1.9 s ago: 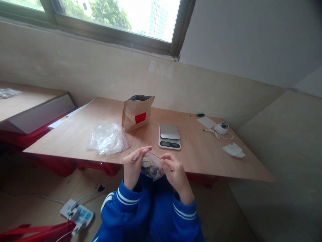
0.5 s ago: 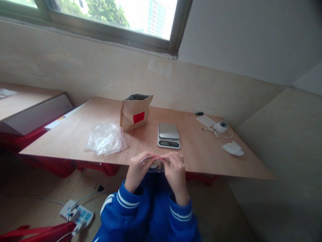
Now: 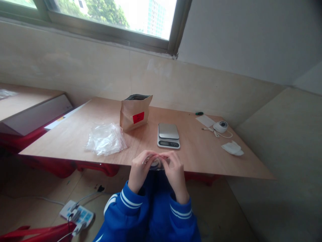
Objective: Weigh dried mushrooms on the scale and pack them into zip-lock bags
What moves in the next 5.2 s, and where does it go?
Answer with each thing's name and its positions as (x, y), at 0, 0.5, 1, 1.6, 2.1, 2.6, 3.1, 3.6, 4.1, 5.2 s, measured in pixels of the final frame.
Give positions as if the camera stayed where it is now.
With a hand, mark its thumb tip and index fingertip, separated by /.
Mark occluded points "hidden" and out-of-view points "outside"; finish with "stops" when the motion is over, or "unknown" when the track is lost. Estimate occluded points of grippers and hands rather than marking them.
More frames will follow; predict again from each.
right hand: (162, 157)/(159, 158) (165, 157)/(163, 158) (163, 157)/(161, 158) (166, 155)/(162, 159) (162, 157)/(160, 158) (162, 156)/(160, 158) (162, 156)/(159, 158) (163, 156)/(161, 161) (160, 159)/(162, 152) (170, 158)/(168, 158)

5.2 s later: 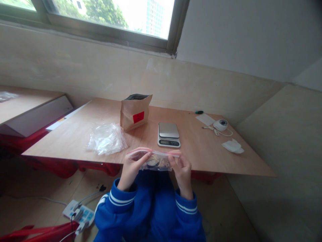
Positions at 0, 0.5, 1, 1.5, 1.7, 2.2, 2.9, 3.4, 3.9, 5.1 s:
clear zip-lock bag: (156, 161) (157, 161) (158, 161) (159, 162) (158, 162) (157, 164) (157, 164) (156, 163) (155, 163) (196, 141)
left hand: (152, 153)/(152, 154) (152, 154)/(152, 153) (153, 155)/(152, 155) (154, 157)/(154, 153) (154, 156)/(153, 150) (155, 157)/(154, 157) (157, 160)/(156, 159) (146, 151)/(151, 160) unknown
right hand: (169, 156)/(168, 156) (170, 155)/(170, 155) (172, 156)/(171, 157) (169, 157)/(168, 160) (168, 158)/(167, 161) (165, 158)/(163, 160) (163, 160)/(162, 163) (170, 156)/(163, 162) (179, 155)/(165, 159) (186, 142)/(192, 137)

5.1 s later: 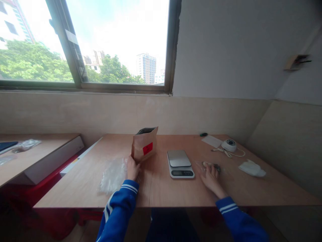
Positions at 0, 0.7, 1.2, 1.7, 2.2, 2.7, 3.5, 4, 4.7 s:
clear zip-lock bag: (211, 167) (207, 161) stops
brown paper pouch with red label: (144, 145) (151, 158) (154, 159) (153, 160) (152, 155) (152, 150) (151, 148) (151, 148) (151, 154)
dried mushroom pieces: hidden hidden hidden hidden (161, 156) (181, 149) (180, 156) stops
curved dried mushroom piece: hidden hidden hidden hidden hidden (163, 186) (162, 189) (170, 158) hidden
right hand: (201, 170)/(205, 163) (162, 161)/(155, 160) unknown

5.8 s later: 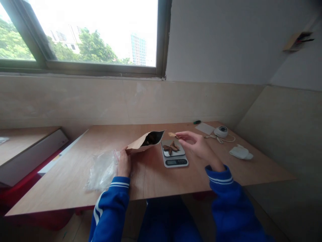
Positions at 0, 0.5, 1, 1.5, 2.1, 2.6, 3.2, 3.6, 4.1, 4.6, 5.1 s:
clear zip-lock bag: hidden hidden hidden hidden hidden (117, 168) (138, 160) (158, 163) (158, 159) stops
dried mushroom pieces: (175, 147) (175, 147) (175, 147) (175, 147) (175, 147) (175, 147) (175, 147) (175, 147) (175, 147) (172, 148) (165, 161)
tan dried mushroom slice: (173, 134) (176, 144) (177, 144) (177, 144) (177, 144) (177, 144) (177, 144) (177, 144) (177, 144) hidden hidden
right hand: (179, 141)/(175, 136) (179, 145)/(177, 143) (191, 144)/(186, 144) (196, 155)/(192, 156) (197, 155)/(193, 156) (199, 156)/(193, 157) (179, 167)/(172, 164) (175, 163)/(174, 167) (182, 149)/(179, 145) (177, 143)/(174, 142) (168, 151)/(166, 149)

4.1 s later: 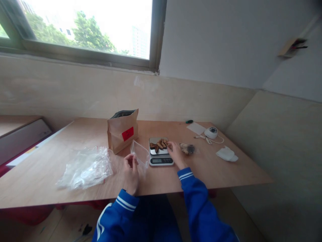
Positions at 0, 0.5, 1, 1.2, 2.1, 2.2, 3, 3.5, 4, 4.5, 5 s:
dried mushroom pieces: (160, 145) (157, 146) (147, 159) (148, 161) hidden hidden hidden hidden hidden hidden hidden
curved dried mushroom piece: (154, 147) (154, 147) (154, 147) (154, 147) (154, 147) (154, 147) (152, 145) (142, 156) (141, 156) hidden hidden
tan dried mushroom slice: (164, 143) hidden hidden hidden hidden (157, 145) (158, 144) (146, 147) (141, 150) hidden hidden
right hand: (168, 148)/(166, 143) (161, 142)/(159, 141) (152, 149)/(150, 147) (150, 152)/(148, 149) (155, 145)/(152, 142) (155, 148)/(154, 140) (158, 146)/(156, 143) (146, 154)/(139, 152) (145, 155)/(135, 155) (145, 156)/(143, 147) (150, 157)/(146, 152)

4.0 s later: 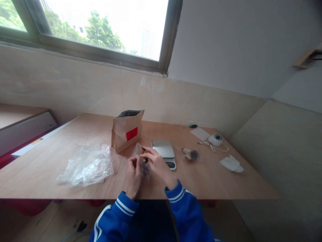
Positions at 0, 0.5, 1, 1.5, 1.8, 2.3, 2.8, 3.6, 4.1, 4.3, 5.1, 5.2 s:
clear zip-lock bag: (142, 163) (141, 159) (143, 160) (152, 153) (143, 158) (155, 159) (158, 175) (163, 175) stops
left hand: (139, 160)/(139, 159) (134, 161)/(133, 161) (136, 162)/(135, 159) (139, 159)/(136, 153) (144, 162)/(144, 154) (147, 166)/(146, 161) (148, 163)/(149, 164) (150, 163)/(151, 163) (149, 162)/(150, 164) (149, 162)/(150, 164) (151, 163)/(152, 163) (151, 164)/(153, 163)
right hand: (148, 158)/(138, 156) (148, 159)/(147, 149) (153, 161)/(150, 155) (171, 156)/(164, 151) (162, 160)/(156, 155) (176, 158)/(169, 159) (174, 165)/(169, 167) (180, 168)/(177, 165) stops

